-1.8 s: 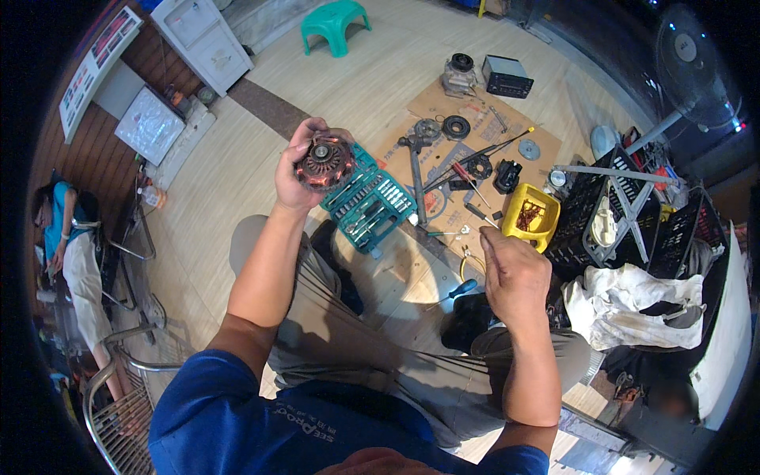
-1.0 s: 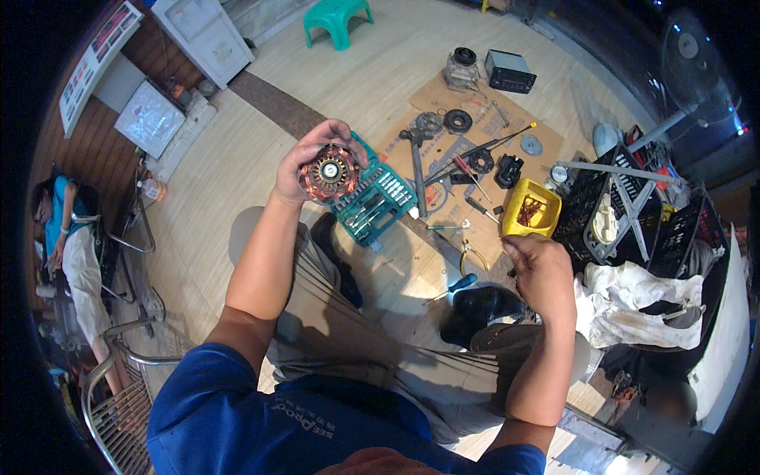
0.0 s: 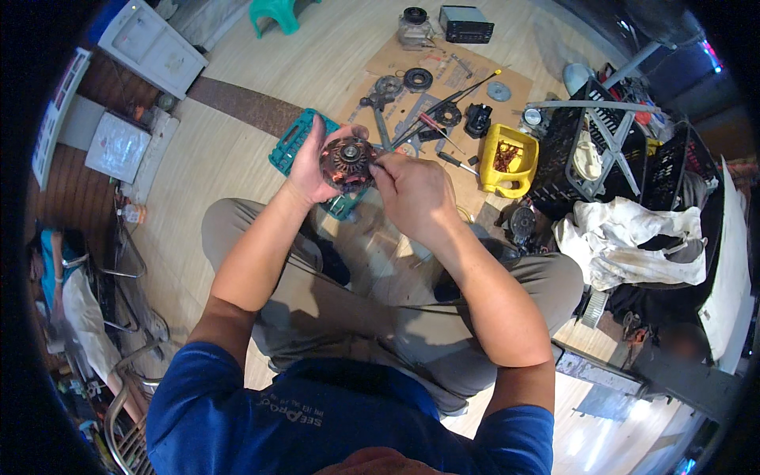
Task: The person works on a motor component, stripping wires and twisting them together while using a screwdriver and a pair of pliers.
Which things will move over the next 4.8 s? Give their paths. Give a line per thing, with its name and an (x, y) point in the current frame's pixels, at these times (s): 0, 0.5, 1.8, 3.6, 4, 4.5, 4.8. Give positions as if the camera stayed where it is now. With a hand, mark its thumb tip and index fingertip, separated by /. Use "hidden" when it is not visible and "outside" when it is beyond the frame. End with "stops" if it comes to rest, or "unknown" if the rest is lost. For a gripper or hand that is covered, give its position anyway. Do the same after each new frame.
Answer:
copper-wound motor rotor: (348, 163) (350, 156) (348, 160) (317, 155) (333, 139) (314, 138) (300, 138)
yellow-handled pliers: (434, 200) (434, 200) (434, 200) (434, 200) (434, 200) (416, 173) (409, 171)
left hand: (318, 115)/(366, 131) (333, 133)/(360, 122) (360, 153)/(359, 133) (298, 121)/(332, 125) (309, 103)/(349, 110) (280, 113)/(325, 113) (263, 113)/(310, 110)
right hand: (374, 173)/(382, 174) (382, 162)/(389, 167) (383, 165)/(390, 162) (470, 162)/(465, 171) (486, 226)/(494, 225) (450, 219)/(460, 210) (444, 215)/(457, 210)

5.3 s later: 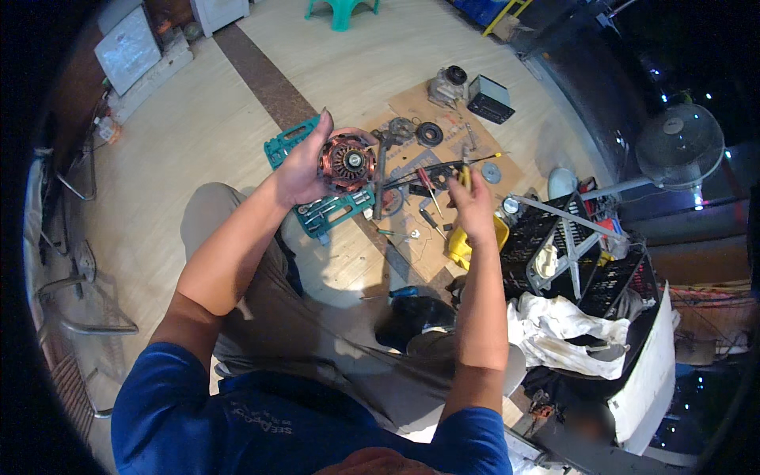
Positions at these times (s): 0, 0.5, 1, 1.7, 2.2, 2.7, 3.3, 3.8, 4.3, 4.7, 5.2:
copper-wound motor rotor: (349, 160) (368, 181) (369, 187) (370, 186) (368, 184) (368, 184) (360, 181) (360, 174) (358, 170) (356, 167) (352, 160)
yellow-handled pliers: (464, 176) (377, 226) (384, 234) (381, 243) (376, 246) (399, 249) (454, 236) (445, 226) (432, 209) (413, 237) (404, 253)
left hand: (324, 110)/(373, 142) (353, 127)/(387, 156) (352, 127)/(396, 159) (356, 132)/(396, 162) (352, 131)/(393, 161) (349, 133)/(393, 157) (338, 131)/(385, 147) (329, 125)/(382, 143) (326, 122)/(381, 140) (324, 123)/(378, 139) (324, 125)/(366, 140)
right hand: (450, 180)/(454, 172) (426, 229)/(425, 190) (433, 233)/(424, 192) (427, 236)/(421, 194) (424, 239)/(416, 199) (409, 243)/(411, 205) (426, 224)/(433, 195) (425, 222)/(435, 195) (422, 215)/(433, 199) (404, 241)/(418, 241) (395, 259)/(408, 253)

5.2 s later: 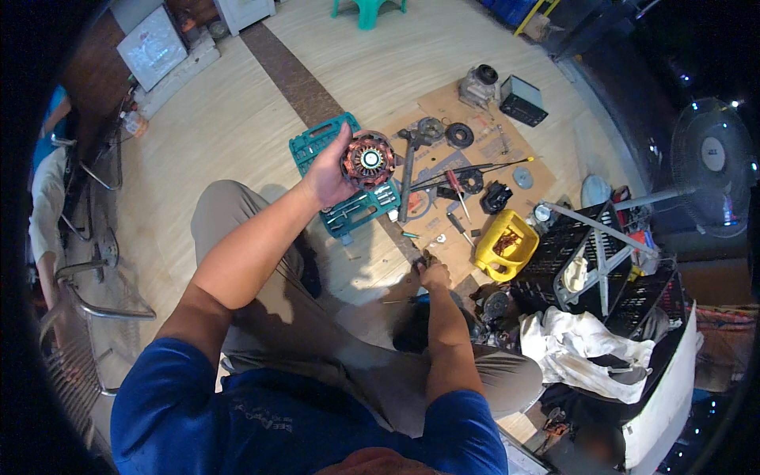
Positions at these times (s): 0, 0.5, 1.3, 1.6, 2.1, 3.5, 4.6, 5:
copper-wound motor rotor: (369, 159) (369, 167) (359, 205) (349, 204) (362, 209) stops
thin copper wire: hidden hidden (388, 270) (372, 272) (437, 209) (409, 203) stops
left hand: (341, 122)/(386, 138) (354, 143)/(369, 151) (358, 196)/(359, 196) (338, 179)/(337, 179) (400, 100)/(406, 102) (406, 135)/(412, 145) (416, 126)/(426, 134) (421, 135)/(424, 145)
right hand: (420, 264)/(434, 258) (422, 267)/(431, 255) (387, 270)/(390, 271) (368, 273)/(366, 271) (442, 227)/(442, 185) (410, 216)/(398, 220) (409, 216)/(401, 216) (404, 211)/(394, 222)

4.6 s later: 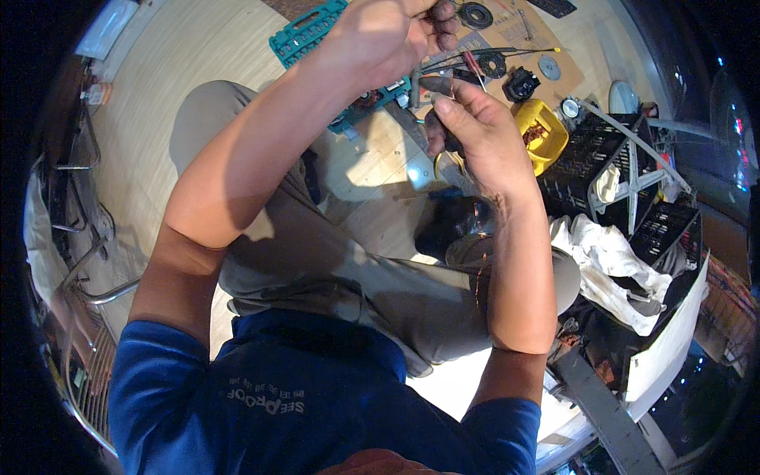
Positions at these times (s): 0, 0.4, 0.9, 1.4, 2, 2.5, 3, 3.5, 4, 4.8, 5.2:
thin copper wire: (435, 78) (437, 79) (463, 78) (468, 72) (466, 68) (439, 62) (461, 75) (455, 66) (454, 80) (444, 79) (470, 92)
left hand: outside outside/(456, 5) (467, 42)/(468, 61) (451, 72)/(439, 69) (450, 56)/(446, 57) (449, 9)/(468, 21) (460, 68)/(456, 82) (453, 44)/(459, 52) outside/(474, 20) (466, 26)/(484, 44) (471, 50)/(478, 82)
right hand: (435, 101)/(423, 100) (428, 94)/(414, 109) (462, 95)/(447, 104) (485, 80)/(478, 95) (482, 77)/(470, 89) (440, 82)/(423, 84) (461, 88)/(449, 100) (458, 83)/(440, 95) (448, 98)/(438, 106) (439, 96)/(427, 108) (457, 108)/(453, 120)

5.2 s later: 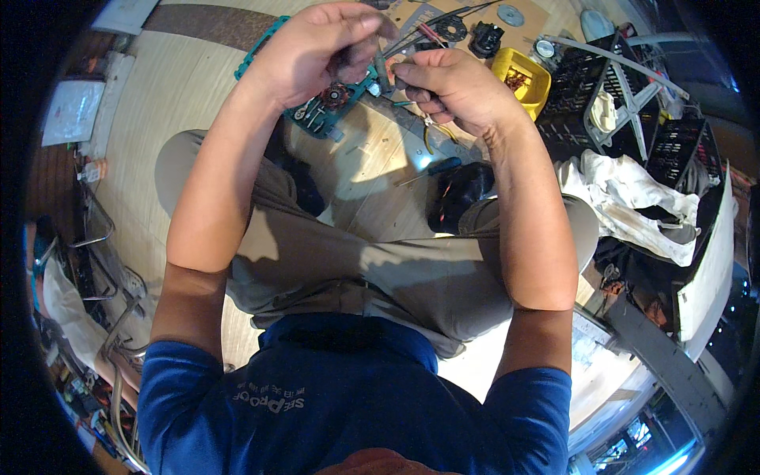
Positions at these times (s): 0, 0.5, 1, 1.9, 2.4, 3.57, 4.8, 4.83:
thin copper wire: (393, 50) (407, 42) (372, 44) (387, 42) (359, 34) (410, 48) (394, 50) (390, 49)
left hand: (366, 11)/(387, 36) (393, 46)/(386, 44) outside/(386, 0) (376, 14)/(392, 18) outside (398, 58)/(397, 60) (379, 45)/(379, 48) (379, 42)/(381, 46)
right hand: (395, 71)/(397, 84) (414, 49)/(416, 64) (382, 68)/(372, 73) (391, 56)/(385, 71) (373, 76)/(378, 91) (421, 48)/(418, 65) (406, 50)/(398, 63) (402, 53)/(393, 65)

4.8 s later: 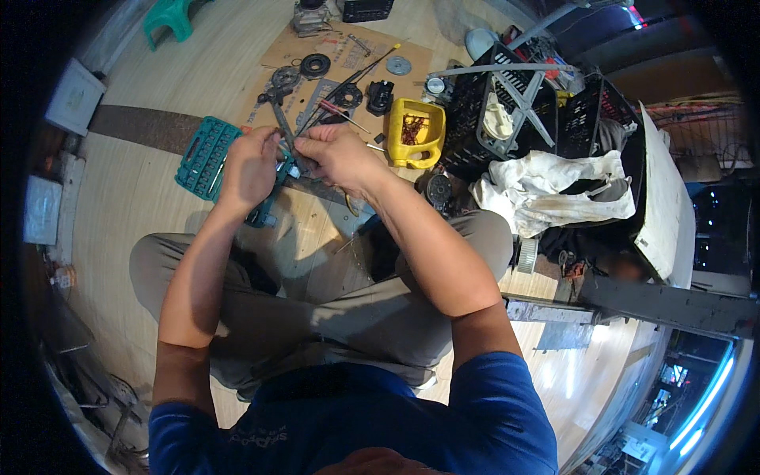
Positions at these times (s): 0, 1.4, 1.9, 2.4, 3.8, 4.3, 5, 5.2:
thin copper wire: (287, 141) (304, 139) (273, 138) (282, 128) (255, 132) (294, 135) (256, 132) (269, 132)
left hand: (279, 137)/(282, 139) (298, 149)/(297, 166) (264, 120)/(284, 115) (268, 123)/(284, 132) (217, 97)/(234, 93) (268, 133)/(282, 144) (238, 110)/(262, 100) (239, 112)/(262, 109)
right hand: (296, 143)/(292, 154) (310, 136)/(318, 152) (279, 158)/(277, 168) (309, 132)/(307, 99) (286, 160)/(283, 173) (309, 127)/(311, 141) (278, 170)/(275, 180) (291, 160)/(294, 173)

